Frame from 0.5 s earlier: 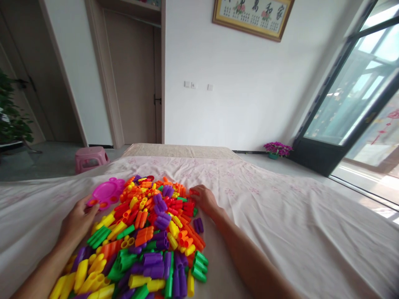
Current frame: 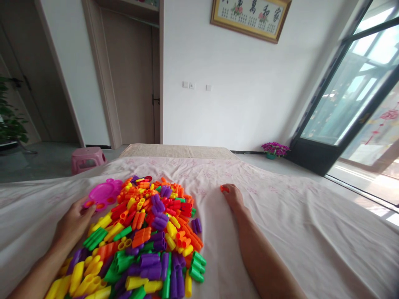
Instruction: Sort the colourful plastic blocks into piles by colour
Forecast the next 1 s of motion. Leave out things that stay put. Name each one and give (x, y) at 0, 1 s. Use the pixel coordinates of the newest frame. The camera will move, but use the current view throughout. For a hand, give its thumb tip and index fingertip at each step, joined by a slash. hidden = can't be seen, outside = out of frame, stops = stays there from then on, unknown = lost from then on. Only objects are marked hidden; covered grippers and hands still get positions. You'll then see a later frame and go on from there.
right hand: (226, 192)/(222, 187) (189, 193)/(185, 189)

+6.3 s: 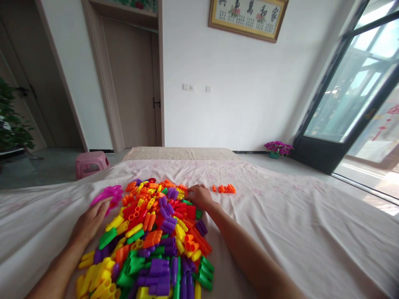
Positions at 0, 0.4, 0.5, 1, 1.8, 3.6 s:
small orange block: (186, 193) (208, 183) (216, 185) (220, 190) stops
orange plastic block: hidden hidden hidden hidden (214, 182) (224, 187)
right hand: (186, 196)/(187, 192) (208, 187)/(208, 181) (215, 186)/(215, 182) (194, 188)/(191, 181) (216, 186)/(212, 181) (250, 193)/(247, 190)

